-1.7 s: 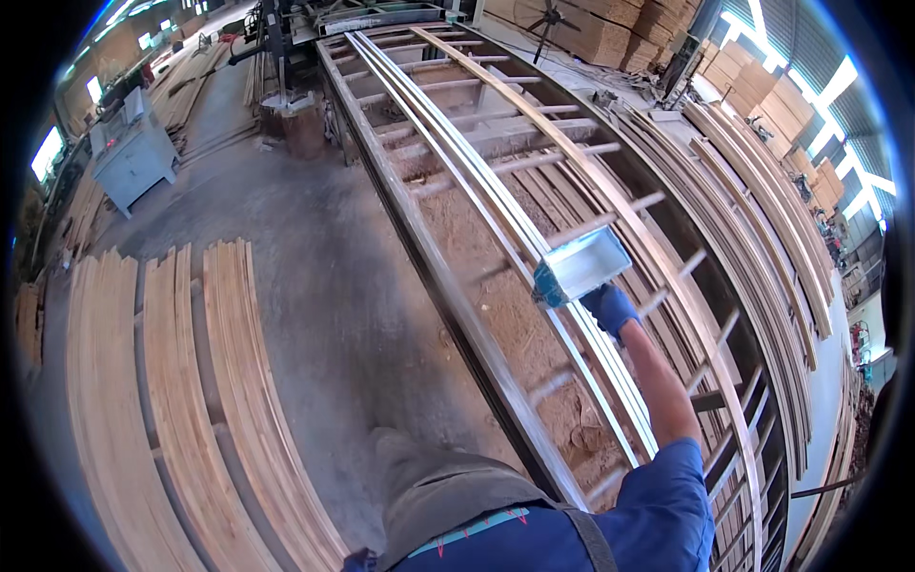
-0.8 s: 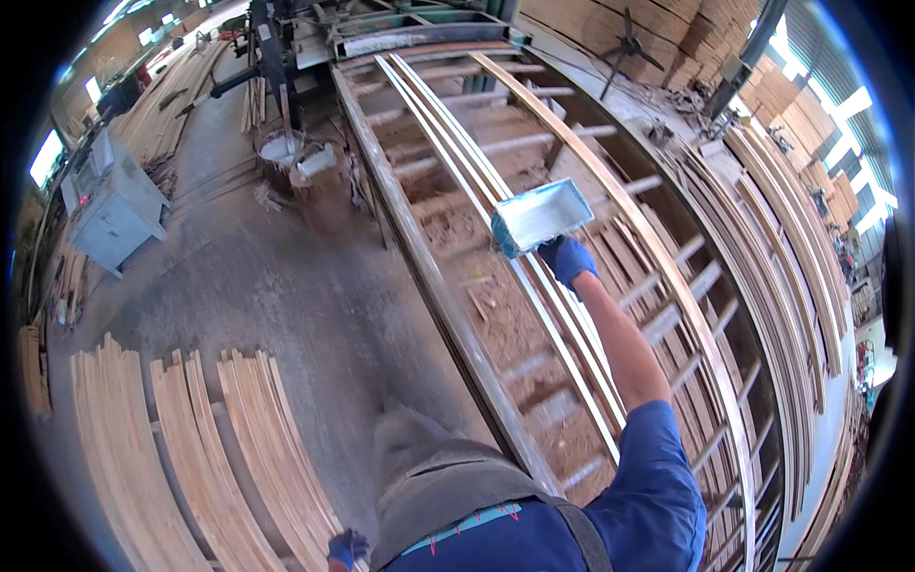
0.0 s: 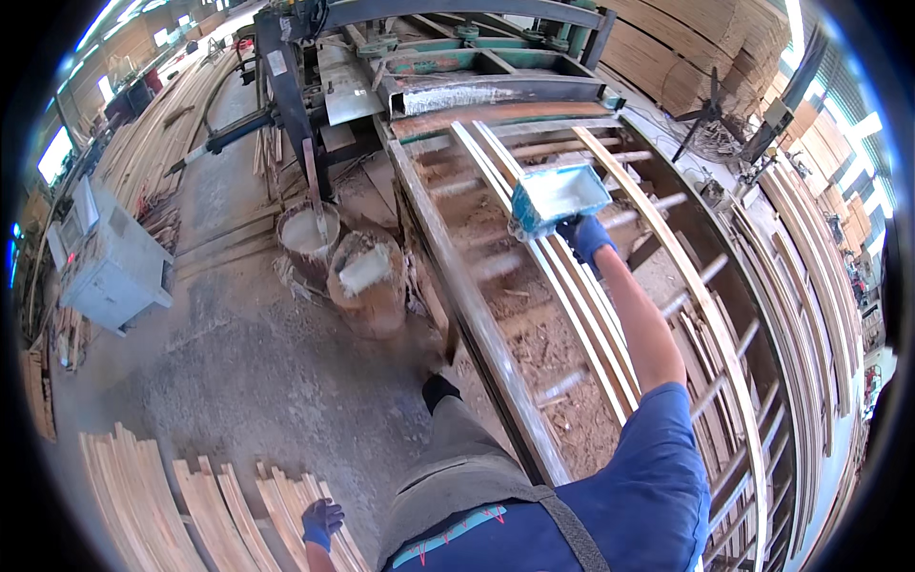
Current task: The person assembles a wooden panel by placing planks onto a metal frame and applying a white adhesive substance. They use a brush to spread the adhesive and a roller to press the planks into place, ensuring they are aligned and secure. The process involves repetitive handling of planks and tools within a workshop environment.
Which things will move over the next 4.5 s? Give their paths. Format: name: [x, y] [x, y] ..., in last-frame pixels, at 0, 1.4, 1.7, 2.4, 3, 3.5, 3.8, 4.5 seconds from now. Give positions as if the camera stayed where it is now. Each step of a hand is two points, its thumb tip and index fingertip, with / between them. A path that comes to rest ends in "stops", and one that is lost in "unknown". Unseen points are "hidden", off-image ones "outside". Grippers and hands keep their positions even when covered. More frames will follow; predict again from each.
blue glue applicator box with handle: [560, 199] [385, 280] [387, 290] [361, 283] [361, 283] hidden hidden hidden
long plank with white glued edge: [600, 375] [600, 375] [600, 375] [600, 375] [635, 500] [613, 514] [600, 523] [632, 524]
left hand: [322, 502]/[330, 502] [269, 468]/[278, 475] [263, 462]/[273, 471] [350, 257]/[365, 272] [517, 294]/[540, 277] [506, 292]/[513, 286] [484, 299]/[494, 289] [499, 303]/[506, 297]
right hand: [558, 225]/[565, 229] [382, 296]/[390, 297] [387, 303]/[395, 305] [505, 363]/[515, 357] [612, 442]/[614, 438] [583, 457]/[587, 455] [568, 455]/[573, 452] [635, 479]/[631, 478]

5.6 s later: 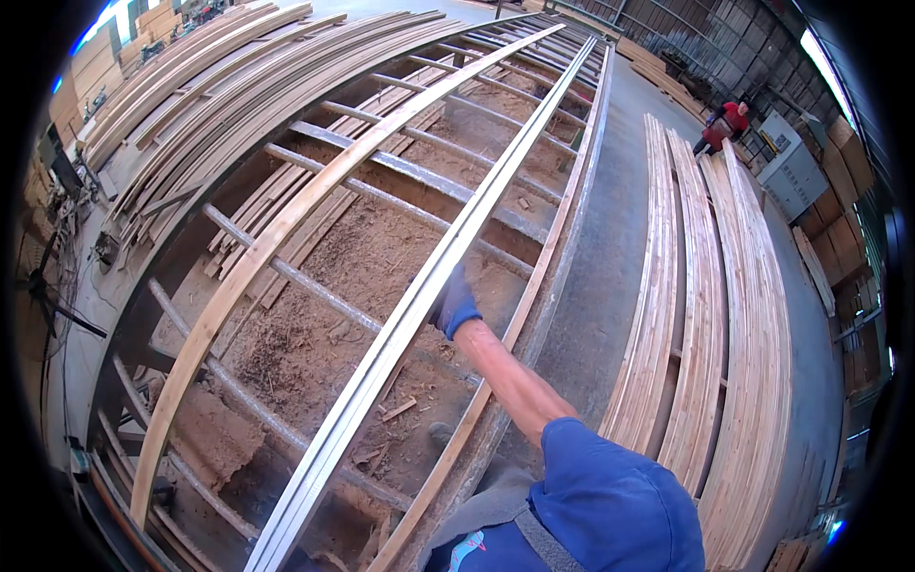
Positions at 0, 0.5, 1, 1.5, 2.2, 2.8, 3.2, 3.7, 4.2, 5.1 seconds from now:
long plank with white glued edge: [533, 286] [533, 286] [533, 286] [533, 286] [533, 286] [533, 302] [527, 317] [528, 338] [521, 320] hidden
long plank with white glued edge: [455, 257] [442, 236] [420, 197] [436, 191] [418, 209] [353, 271] [353, 271] [353, 271] [353, 271] hidden
long plank with white glued edge: [443, 252] [428, 229] [409, 186] [384, 190] [384, 190] [384, 190] [384, 190] [384, 190] [384, 190] hidden
left hand: [274, 555]/[293, 529] [266, 532]/[288, 506] [223, 522]/[240, 496] [234, 523]/[251, 494] [245, 491]/[265, 481] [400, 514]/[372, 496] [403, 540]/[386, 539] [413, 540]/[401, 544] [392, 533]/[385, 533] [573, 568]/[562, 564]
right hand: [460, 261]/[429, 266] [419, 275]/[404, 288] [399, 210]/[399, 225] [399, 220]/[398, 237] [409, 234]/[404, 246] [485, 381]/[478, 374] [495, 373]/[493, 367] [510, 404]/[508, 395] [592, 550]/[588, 553] outside

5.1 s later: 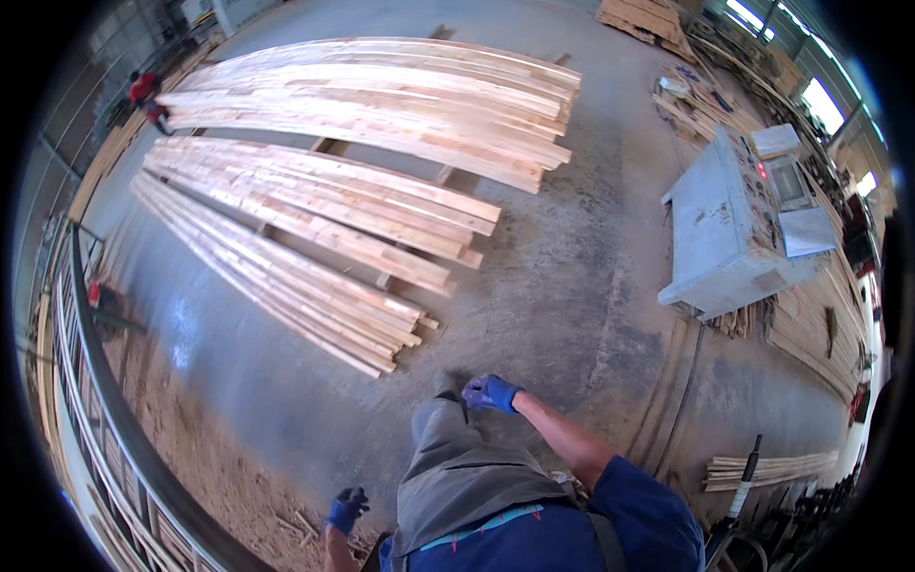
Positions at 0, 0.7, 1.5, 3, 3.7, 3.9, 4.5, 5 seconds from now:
bundle of long pale planks: [386, 137] [386, 137] [386, 137] [490, 162] [476, 110] [466, 102] [386, 138] [296, 193]
left hand: [359, 489]/[360, 491] [494, 184]/[494, 192] [554, 156]/[551, 165] [573, 155]/[576, 168] [565, 149]/[576, 152] [547, 145]/[556, 142] [476, 208]/[482, 212] [395, 275]/[407, 271]
right hand: [468, 397]/[466, 394] [648, 282]/[646, 298] [586, 166]/[592, 186] [571, 180]/[570, 186] [585, 145]/[583, 158] [585, 139]/[582, 154] [521, 197]/[515, 212] [450, 274]/[442, 292]

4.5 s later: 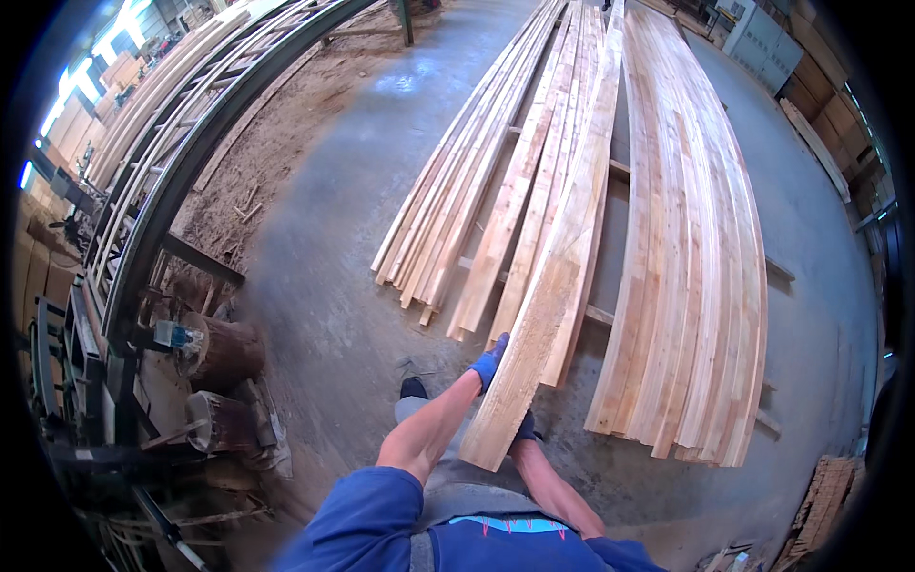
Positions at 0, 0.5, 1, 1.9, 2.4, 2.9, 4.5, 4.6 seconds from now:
bundle of long pale planks: [576, 214] [467, 123] [371, 78] [286, 51] [227, 62] [206, 90] [162, 170] [162, 170]
left hand: [505, 339]/[514, 351] [412, 257]/[428, 272] [330, 197]/[342, 205] [212, 204]/[220, 219] [160, 163]/[163, 179] [153, 197]/[159, 208] [155, 180]/[150, 182] [155, 181]/[150, 183]
right hand: [523, 395]/[505, 388] [418, 314]/[405, 309] [320, 233]/[315, 234] [306, 123]/[300, 128] [206, 143]/[206, 148] [174, 140]/[177, 142] [164, 151]/[171, 150] [164, 151]/[171, 150]

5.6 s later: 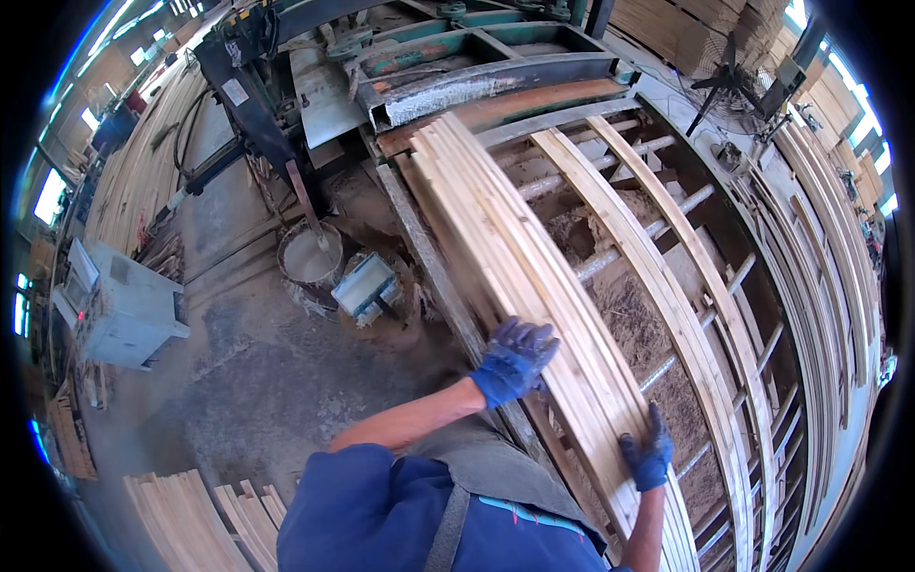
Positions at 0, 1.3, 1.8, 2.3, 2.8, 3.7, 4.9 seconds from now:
long plank with white glued edge: [540, 418] [523, 363] [519, 361] [524, 376] [528, 365] hidden hidden
bundle of long pale planks: [589, 386] [593, 344] [590, 349] [594, 357] [599, 366] [559, 369] [548, 348]
left hand: [539, 376]/[557, 340] [432, 190]/[432, 198] [414, 182]/[427, 187] [427, 182]/[441, 181] [417, 184]/[418, 186] [415, 135]/[409, 131] [435, 148]/[444, 144]
right hand: [628, 436]/[659, 406] [579, 412]/[608, 376] [581, 415]/[609, 377] [647, 373]/[660, 361] [660, 384]/[666, 391] [620, 379]/[620, 384] [607, 348]/[601, 359]

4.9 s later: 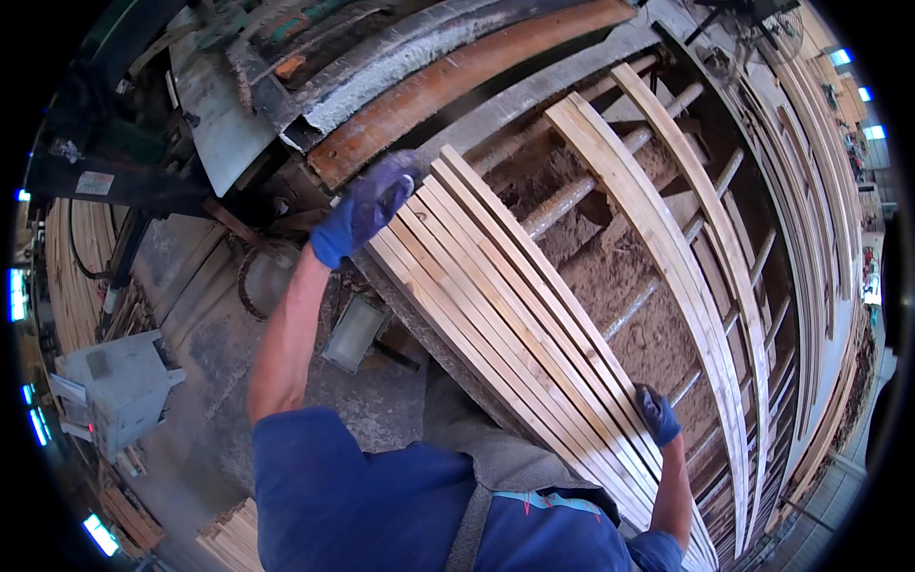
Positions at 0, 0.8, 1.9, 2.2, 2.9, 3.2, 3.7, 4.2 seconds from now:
bundle of long pale planks: [579, 386] [581, 391] [669, 540] stops
long pale wooden plank: hidden hidden [685, 527] [707, 565] [728, 514] [724, 488] [667, 414] [638, 392]
left hand: [401, 179]/[412, 162] [422, 179]/[428, 172] [392, 156]/[388, 141] unknown
right hand: [641, 394]/[631, 390] [619, 383]/[606, 377] [623, 485]/[637, 478] [684, 529]/[692, 526] [713, 459]/[713, 440] [701, 403]/[693, 396] [664, 427]/[671, 423] [660, 446]/[669, 440]

